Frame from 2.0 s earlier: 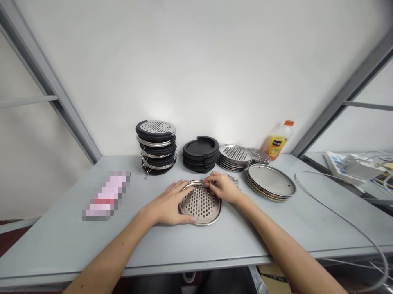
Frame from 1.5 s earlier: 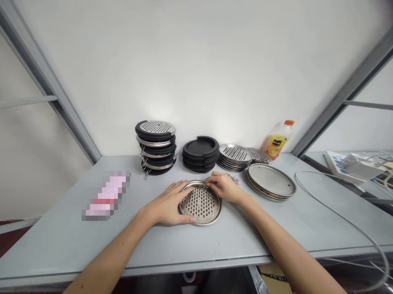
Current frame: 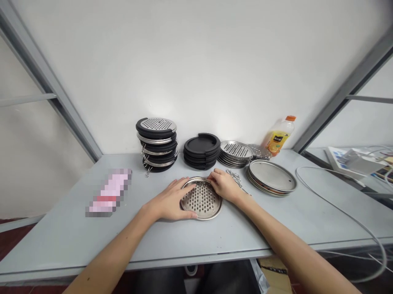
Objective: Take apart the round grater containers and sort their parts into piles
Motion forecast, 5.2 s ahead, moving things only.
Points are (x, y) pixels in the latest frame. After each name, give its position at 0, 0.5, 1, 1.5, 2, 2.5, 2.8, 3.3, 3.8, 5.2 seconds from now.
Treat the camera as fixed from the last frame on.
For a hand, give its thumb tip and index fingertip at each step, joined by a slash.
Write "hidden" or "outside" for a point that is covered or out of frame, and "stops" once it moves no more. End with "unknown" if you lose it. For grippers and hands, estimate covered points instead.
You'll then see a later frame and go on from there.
spiked perforated metal disc: (201, 198) (201, 198) (201, 198) (202, 197) (201, 197) (203, 191) (205, 187) (205, 173) (201, 173) (265, 144)
right hand: (210, 179)/(208, 182) (217, 172)/(215, 171) (208, 185)/(206, 187) (210, 184)/(207, 187) (209, 181)/(206, 184) (211, 174)/(210, 176) (212, 171)/(210, 168) (218, 167)/(216, 163) (213, 166)/(209, 168) (277, 150)/(278, 150)

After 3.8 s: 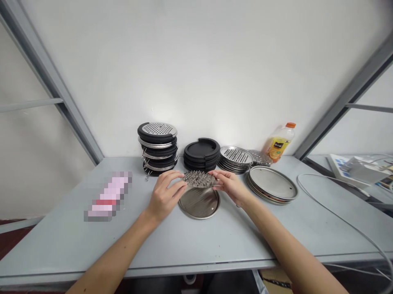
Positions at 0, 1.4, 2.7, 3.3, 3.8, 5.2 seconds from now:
spiked perforated metal disc: (200, 179) (265, 150) (261, 152) (254, 153) (259, 153) (259, 153)
shallow round steel tray: (199, 200) (199, 200) (199, 200) (199, 200) (200, 198) (199, 189)
left hand: (182, 185)/(187, 185) (180, 183)/(182, 177) (184, 189)/(189, 185) (185, 190)/(190, 186) (193, 199)/(193, 185) (195, 210)/(195, 182)
right hand: (213, 172)/(209, 174) (277, 157)/(278, 156) (273, 158)/(275, 163) (269, 161)/(270, 162) (254, 154)/(251, 152) (211, 178)/(207, 176)

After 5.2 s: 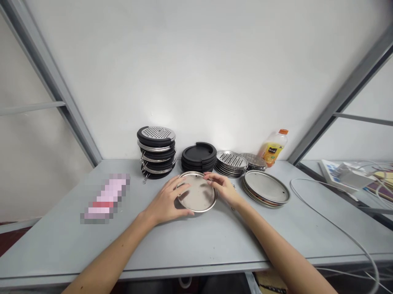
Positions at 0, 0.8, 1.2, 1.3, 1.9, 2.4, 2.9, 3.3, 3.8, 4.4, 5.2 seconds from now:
shallow round steel tray: (196, 192) (199, 183) (267, 168) (264, 170) (267, 183) stops
left hand: (192, 213)/(192, 185) (171, 178)/(184, 178) (176, 181)/(188, 185) (177, 182)/(189, 187) (180, 186)/(190, 187) (181, 188)/(190, 187) (183, 189)/(192, 190) (180, 189)/(187, 184) (173, 185)/(181, 181) (168, 188)/(182, 178) (177, 187)/(184, 180)
right hand: (208, 181)/(204, 179) (222, 184)/(214, 181) (284, 178)/(279, 172) (278, 183)/(276, 178) (262, 195)/(259, 191) (260, 190)/(258, 187) (256, 196)/(254, 190) (244, 185)/(238, 180) (196, 187)/(190, 186) (201, 184)/(194, 183) (200, 185)/(195, 184)

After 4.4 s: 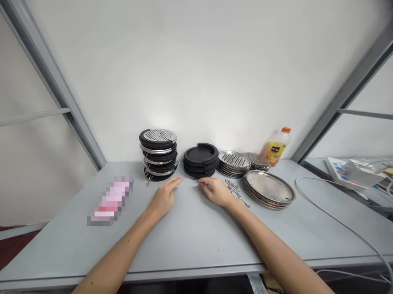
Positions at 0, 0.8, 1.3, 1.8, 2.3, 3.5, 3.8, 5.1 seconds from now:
round black plastic holder: (155, 140) (155, 140) (155, 140) (155, 140) (159, 141) (190, 177) (188, 180) (190, 189)
round steel container with perforated lid: (160, 135) (160, 135) (160, 135) (160, 135) (161, 136) (196, 163) (195, 164) (197, 174)
left hand: (170, 190)/(184, 179) (180, 189)/(186, 181) (182, 190)/(188, 187) (177, 178)/(184, 172) (163, 152)/(162, 138) (184, 173)/(183, 166) (178, 173)/(178, 168) (179, 184)/(181, 174)
right hand: (204, 186)/(197, 184) (203, 186)/(198, 186) (204, 185)/(199, 186) (209, 184)/(203, 184) (208, 185)/(202, 186) (212, 172)/(202, 170) (202, 182)/(198, 176) (209, 178)/(204, 187)

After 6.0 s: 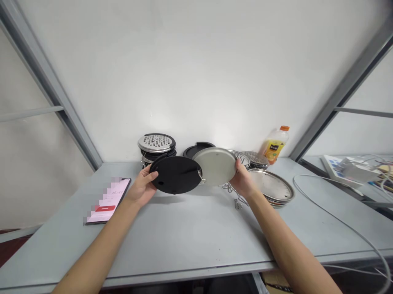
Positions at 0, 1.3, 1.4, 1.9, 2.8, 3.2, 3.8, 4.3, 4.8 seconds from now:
round black plastic holder: (176, 175) (180, 177) (181, 177) (183, 182) (189, 197) (183, 201) (182, 188) (183, 185) (185, 191)
round steel container with perforated lid: (216, 166) (183, 183) stops
left hand: (159, 172)/(162, 163) (168, 176)/(166, 166) (170, 178)/(168, 168) (175, 191)/(175, 176) (179, 185)/(180, 174) (183, 188)/(177, 167) (175, 179)/(171, 179) (169, 191)/(184, 186) (184, 200)/(194, 192)
right hand: (236, 159)/(219, 161) (201, 183)/(204, 180) (202, 182)/(203, 182) (203, 176)/(202, 176) (203, 183)/(199, 182) (201, 193)/(197, 191) (205, 184)/(201, 181) (202, 182)/(199, 181) (205, 181)/(199, 183)

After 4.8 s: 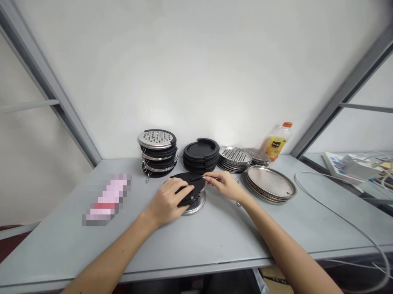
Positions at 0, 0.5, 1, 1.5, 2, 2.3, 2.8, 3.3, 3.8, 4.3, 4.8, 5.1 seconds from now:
round black plastic holder: (187, 188) (183, 205) (181, 210) (192, 219) (195, 216) (195, 217) (196, 216) (195, 215) (196, 214) (190, 213) stops
left hand: (186, 197)/(196, 189) (186, 193)/(190, 174) (187, 189)/(187, 181) (193, 196)/(194, 186) (195, 193)/(196, 184) (197, 197)/(196, 182) (196, 198)/(193, 181) (196, 194)/(186, 197) (197, 194)/(188, 196) (193, 191)/(188, 192) (191, 189)/(188, 191) (191, 187)/(189, 191)
right hand: (206, 178)/(201, 180) (203, 184)/(196, 182) (202, 187)/(192, 182) (201, 187)/(196, 187) (203, 185)/(198, 186) (202, 188)/(197, 184) (204, 191)/(197, 186) (200, 187)/(196, 186) (198, 187)/(195, 186) (195, 181)/(188, 179) (195, 181)/(189, 183) (193, 185)/(188, 184)

